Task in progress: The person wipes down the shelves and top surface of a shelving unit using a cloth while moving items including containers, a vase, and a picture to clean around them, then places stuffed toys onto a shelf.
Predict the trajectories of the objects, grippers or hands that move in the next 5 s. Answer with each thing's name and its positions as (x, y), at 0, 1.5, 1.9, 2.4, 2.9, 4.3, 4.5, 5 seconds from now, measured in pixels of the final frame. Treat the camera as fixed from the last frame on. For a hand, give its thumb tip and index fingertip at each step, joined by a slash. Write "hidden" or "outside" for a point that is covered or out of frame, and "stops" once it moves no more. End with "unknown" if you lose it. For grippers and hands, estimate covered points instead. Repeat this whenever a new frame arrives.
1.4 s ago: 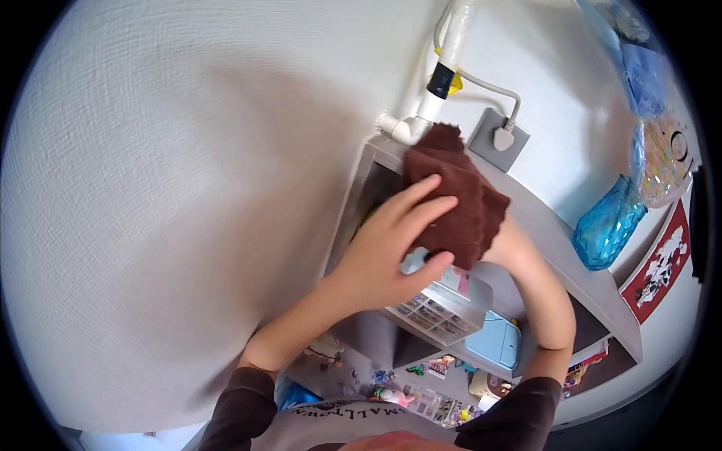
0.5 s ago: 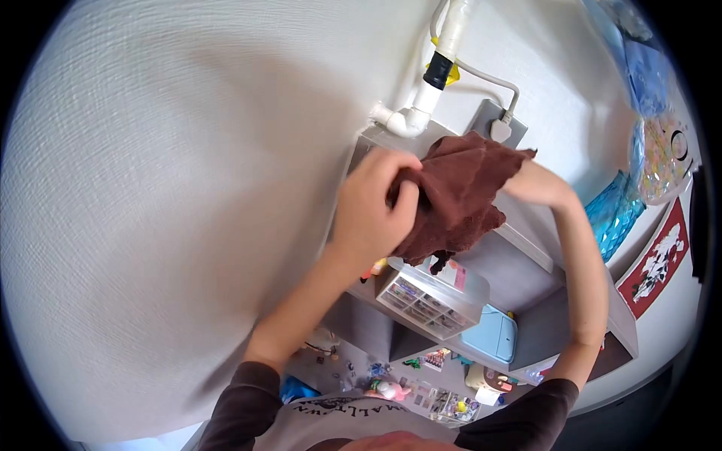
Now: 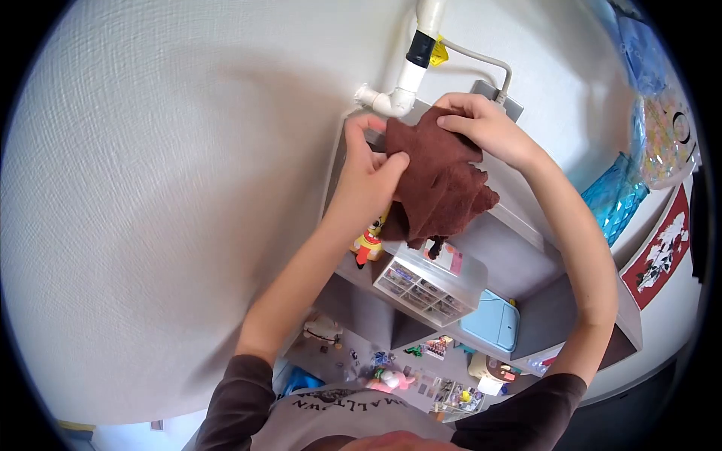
brown cloth: (434, 180) (429, 184) (430, 183) (429, 184) (439, 175) (451, 172) (445, 169) (430, 158)
left hand: (406, 151)/(409, 141) (420, 149)/(379, 115) (424, 162)/(385, 117) (419, 159)/(383, 115) (446, 200)/(411, 127) (469, 199)/(445, 142) (463, 181)/(435, 131) (445, 177)/(433, 135)
right hand: (442, 126)/(432, 124) (420, 125)/(408, 127) (420, 120)/(389, 102) (411, 119)/(384, 109) (410, 118)/(380, 105) (411, 119)/(406, 120) (408, 110)/(396, 105) (395, 97)/(395, 96)

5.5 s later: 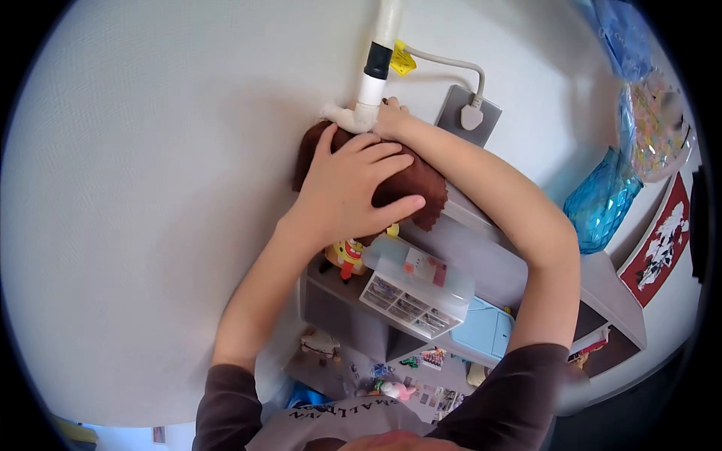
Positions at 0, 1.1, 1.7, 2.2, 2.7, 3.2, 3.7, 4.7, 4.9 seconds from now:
brown cloth: (395, 184) (433, 195) (412, 188) (412, 187) (412, 185) (415, 185) (422, 193) (464, 217) (464, 218)
blue glass vase with bouquet: (601, 203) (601, 203) (601, 203) (604, 208) (604, 208) (603, 207) (602, 208) (612, 209) (615, 212)
left hand: (409, 202)/(403, 160) (471, 159)/(422, 101) (462, 169)/(434, 120) (461, 170)/(437, 125) (468, 167)/(446, 133) (472, 168)/(454, 135) (480, 174)/(462, 147) (513, 184)/(493, 160) (515, 186)/(494, 161)
right hand: (338, 120)/(356, 111) (437, 121)/(429, 118) (627, 195)/(646, 179) (608, 195)/(639, 174) (609, 190)/(641, 177) (608, 190)/(640, 177) (606, 187)/(640, 175) (625, 186)/(652, 177) (626, 190)/(655, 178)

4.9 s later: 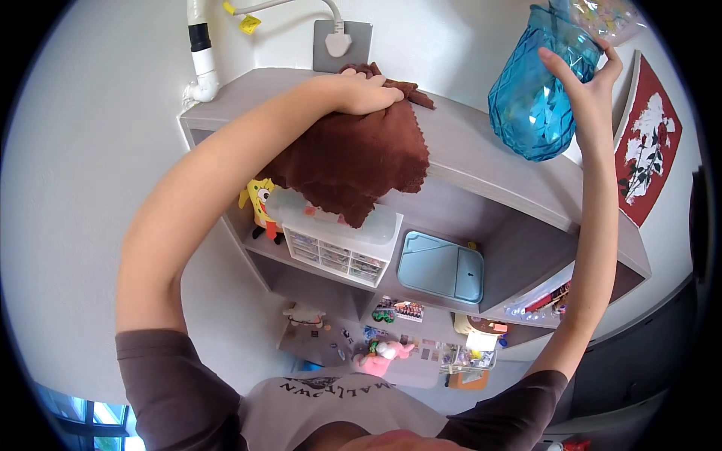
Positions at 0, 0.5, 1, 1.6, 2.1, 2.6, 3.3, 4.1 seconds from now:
brown cloth: (355, 147) (366, 145) (370, 145) (413, 150) (401, 149) (421, 152) (415, 157) (466, 171)
blue glass vase with bouquet: (541, 88) (545, 91) (605, 110) (600, 113) (562, 106) (566, 106) (572, 122) (616, 128)
left hand: (399, 95)/(382, 80) (396, 95)/(392, 91) (388, 95)/(388, 93) (428, 94)/(419, 89) (443, 107)/(402, 87) (458, 102)/(411, 84) (451, 104)/(396, 80) (498, 128)/(440, 93)
right hand: (543, 52)/(596, 42) (555, 57)/(604, 48) (624, 86)/(660, 88) (621, 90)/(653, 87) (587, 94)/(628, 77) (601, 96)/(636, 80) (597, 100)/(635, 88) (646, 105)/(667, 102)

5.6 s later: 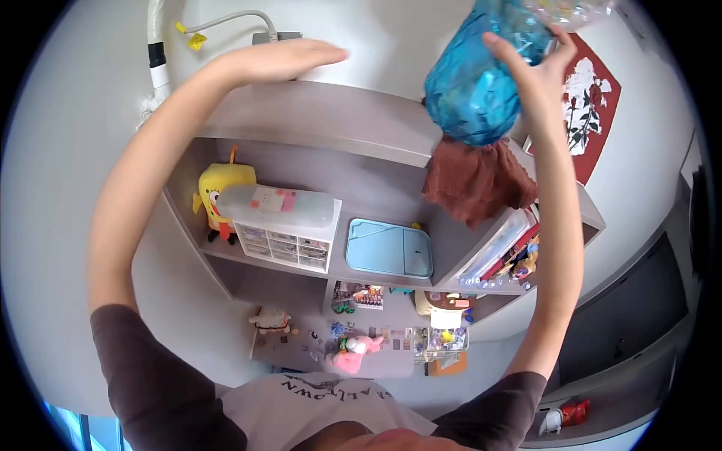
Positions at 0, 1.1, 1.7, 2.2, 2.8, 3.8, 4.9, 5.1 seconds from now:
brown cloth: (479, 175) (479, 175) (479, 175) (469, 161) (461, 166) (465, 177) (460, 170) (459, 167)
blue glass vase with bouquet: (483, 70) (382, 54) (384, 52) (398, 57) stops
red flower painting: (584, 107) (584, 107) (584, 107) (584, 107) (584, 107) (581, 114) (579, 84) (577, 78)
left hand: (343, 55)/(337, 53) (267, 102)/(264, 105) (264, 103)/(263, 106) (263, 103)/(263, 104) (263, 103)/(267, 102) (553, 96)/(548, 96) (545, 40)/(543, 38) (535, 20)/(536, 19)
right hand: (489, 37)/(547, 25) (366, 29)/(426, 1) (364, 33)/(422, 3) (474, 132)/(476, 108) (492, 163)/(488, 143) (500, 167)/(497, 151) stops

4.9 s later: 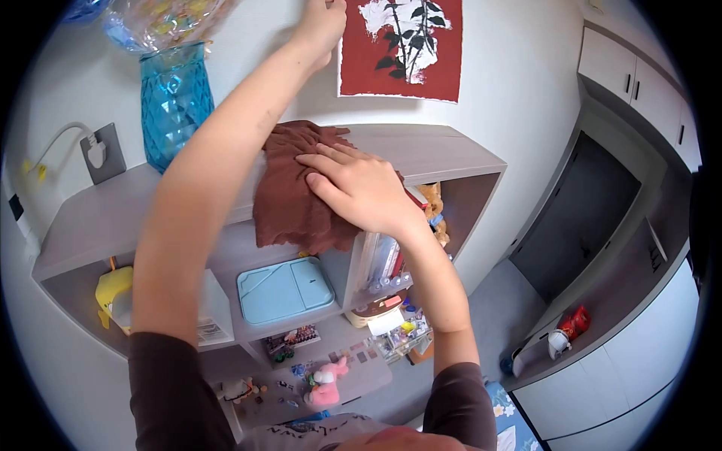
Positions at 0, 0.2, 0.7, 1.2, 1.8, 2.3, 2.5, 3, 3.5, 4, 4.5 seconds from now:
brown cloth: (299, 189) (296, 187) (301, 189) (307, 189) (340, 184) (352, 181) (357, 179) (370, 174) (407, 163) (423, 157) (430, 156)
red flower painting: (402, 28) (384, 22) (340, 16) (310, 15) (316, 38) (305, 54) (297, 55) (293, 59) (307, 61) (301, 59) (292, 56)
left hand: (343, 1)/(345, 1) outside outside outside outside outside outside outside (227, 0)/outside outside (222, 2)/outside
right hand: (316, 179)/(311, 157) (317, 176)/(309, 156) (255, 150)/(264, 131) (265, 147)/(265, 130) (314, 129)/(325, 122) (330, 128)/(334, 120) (339, 127)/(346, 120) (349, 126)/(360, 119) (396, 122)/(403, 123) (410, 121)/(413, 134) (422, 123)/(427, 128)

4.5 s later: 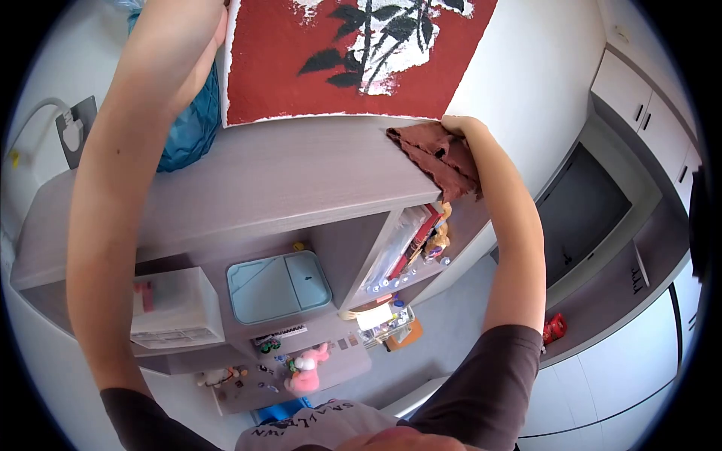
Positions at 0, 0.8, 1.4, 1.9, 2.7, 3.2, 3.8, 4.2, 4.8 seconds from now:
brown cloth: (442, 156) (456, 158) (463, 158) (461, 162) (466, 156) (465, 157) (449, 160) (430, 145) (475, 122)
red flower painting: (355, 34) (364, 65) (352, 78) (359, 82) (347, 105) (346, 93) (352, 96) (341, 102) (318, 80)
right hand: (440, 121)/(442, 126) (449, 123)/(454, 138) (484, 144)/(487, 151) (472, 133)/(464, 141) (486, 139)/(476, 153) (487, 139)/(477, 146) (443, 149)/(443, 140) (436, 147)/(443, 127) (483, 109)/(485, 103)

